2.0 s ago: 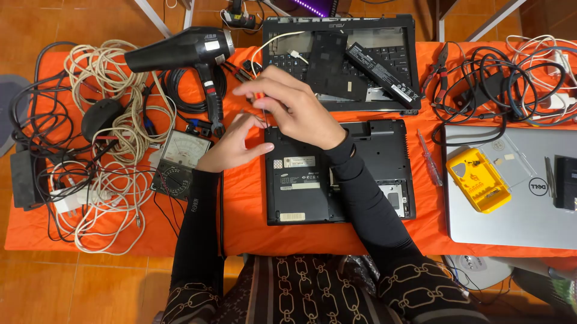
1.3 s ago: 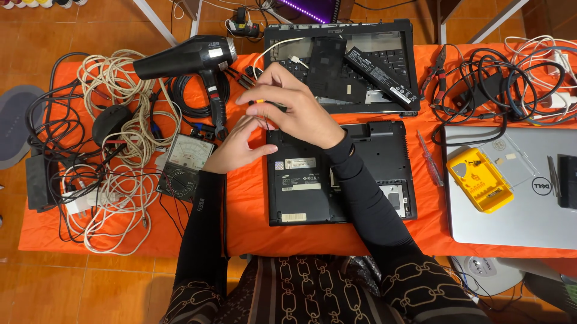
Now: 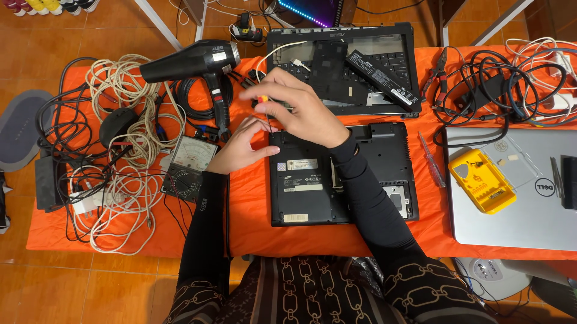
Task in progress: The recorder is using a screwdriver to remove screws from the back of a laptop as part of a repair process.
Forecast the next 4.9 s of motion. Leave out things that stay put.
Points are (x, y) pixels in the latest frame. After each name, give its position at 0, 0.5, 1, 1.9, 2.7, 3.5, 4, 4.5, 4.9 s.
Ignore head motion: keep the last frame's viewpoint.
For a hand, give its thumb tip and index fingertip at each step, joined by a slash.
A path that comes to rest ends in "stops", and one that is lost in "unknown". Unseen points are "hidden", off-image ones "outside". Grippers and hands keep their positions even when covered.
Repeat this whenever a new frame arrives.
right hand: (259, 109)/(244, 96) (262, 106)/(243, 89) (262, 105)/(243, 89) (258, 109)/(244, 89) (255, 116)/(242, 101) (254, 115)/(242, 99) (255, 118)/(244, 100) (254, 114)/(245, 95) (260, 94)/(251, 80)

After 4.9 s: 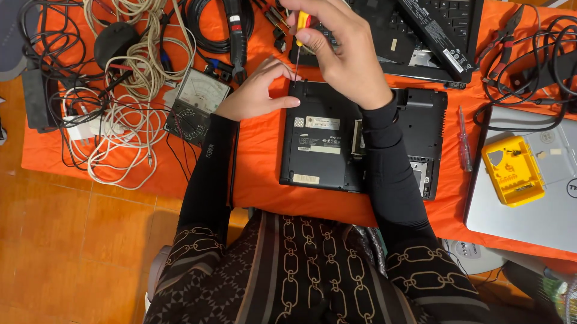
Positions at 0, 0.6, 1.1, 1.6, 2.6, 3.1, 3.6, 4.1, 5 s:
right hand: (298, 28)/(291, 5) (299, 25)/(293, 5) (297, 28)/(292, 8) (297, 28)/(293, 9) (292, 49)/(284, 28) (303, 39)/(285, 11) (290, 53)/(281, 34) (299, 44)/(282, 13) (299, 47)/(281, 15)

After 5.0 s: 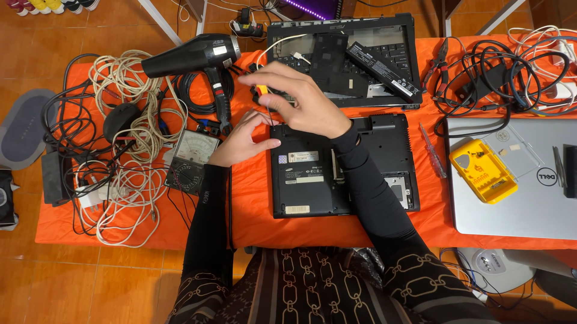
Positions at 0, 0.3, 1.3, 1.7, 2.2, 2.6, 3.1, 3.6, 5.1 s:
yellow and red screwdriver: (264, 93) (264, 93) (264, 95) (264, 95) (263, 95) (263, 94) (264, 95) (265, 95) (319, 81)
right hand: (262, 99)/(243, 79) (264, 97)/(244, 76) (257, 108)/(243, 85) (260, 105)/(242, 84) (257, 105)/(242, 83) (259, 104)/(242, 82) (257, 106)/(243, 86) (258, 108)/(245, 86) (329, 69)/(332, 69)

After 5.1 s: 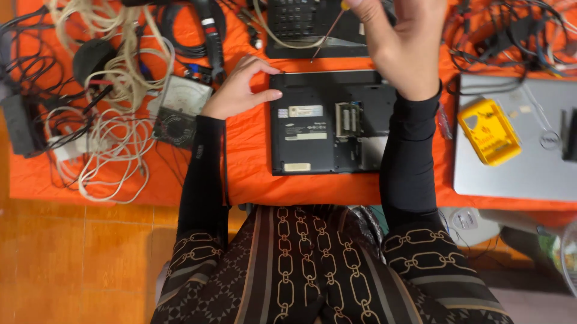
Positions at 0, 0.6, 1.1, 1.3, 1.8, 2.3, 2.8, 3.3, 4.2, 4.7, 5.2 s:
yellow and red screwdriver: (339, 16) (517, 97) outside outside outside (572, 141) (571, 138) outside outside (571, 112) (529, 113)
tiny screw: (312, 61) (453, 96) (535, 116) (535, 114) (527, 110) (516, 109) (516, 110) hidden hidden hidden hidden
left hand: (279, 97)/(276, 76) (281, 87)/(278, 69) (281, 88)/(279, 70) (281, 92)/(277, 74) (278, 100)/(275, 80) (281, 102)/(280, 79) (281, 104)/(277, 84) (285, 101)/(283, 77) (282, 100)/(279, 79) (282, 90)/(281, 68) (282, 85)/(280, 63)
right hand: outside outside outside outside outside outside outside outside outside (557, 105)/(557, 105) (531, 111)/(516, 105)

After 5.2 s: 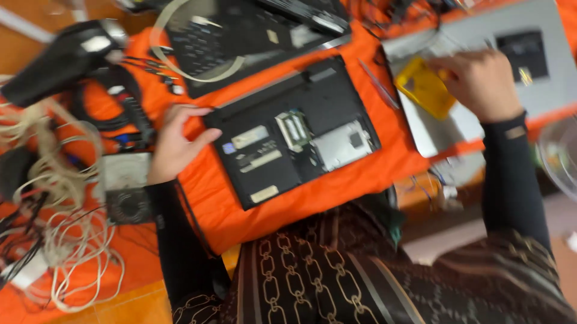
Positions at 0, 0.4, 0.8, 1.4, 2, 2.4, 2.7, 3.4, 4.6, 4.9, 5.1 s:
yellow and red screwdriver: (447, 70) (502, 38) (491, 31) (488, 22) (490, 20) (496, 22) (511, 29) (510, 25) (233, 97) (213, 107) (215, 107)
yellow plastic case with clear lid: (426, 88) (428, 84) (425, 86) (427, 77) (430, 76) (431, 71) (437, 71) (441, 74) (423, 89) stops
left hand: (217, 133)/(205, 113) (216, 130)/(204, 110) (217, 131)/(206, 112) (218, 124)/(206, 106) (218, 124)/(207, 104) (218, 123)/(205, 104) (218, 121)/(206, 103) (219, 120)/(206, 102) (219, 129)/(200, 108) stops
right hand: (448, 68)/(434, 67) (440, 66)/(428, 62) (436, 69)/(425, 62) (438, 58)/(432, 53) (445, 54)/(447, 51) (445, 55)/(448, 52) (449, 47)/(448, 48) (449, 48)/(454, 47) (222, 95)/(214, 95) (209, 106)/(199, 102) (208, 106)/(200, 103)

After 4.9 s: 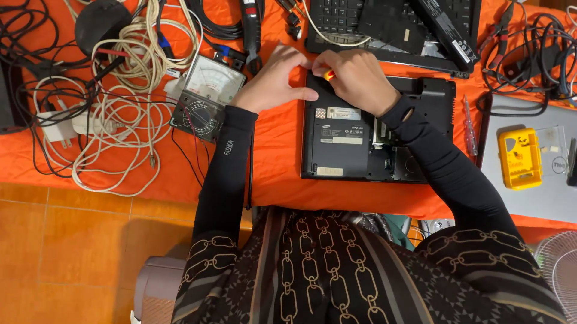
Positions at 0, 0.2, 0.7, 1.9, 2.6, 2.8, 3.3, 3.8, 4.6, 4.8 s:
yellow and red screwdriver: (329, 76) (328, 77) (344, 70) outside (376, 4) (349, 15) (327, 9) (324, 10) (324, 23) (326, 27)
right hand: (326, 73)/(321, 64) (323, 72)/(318, 65) (327, 66)/(325, 60) outside outside outside (319, 7)/outside (315, 10)/outside (312, 33)/(317, 10) (311, 35)/(303, 6)

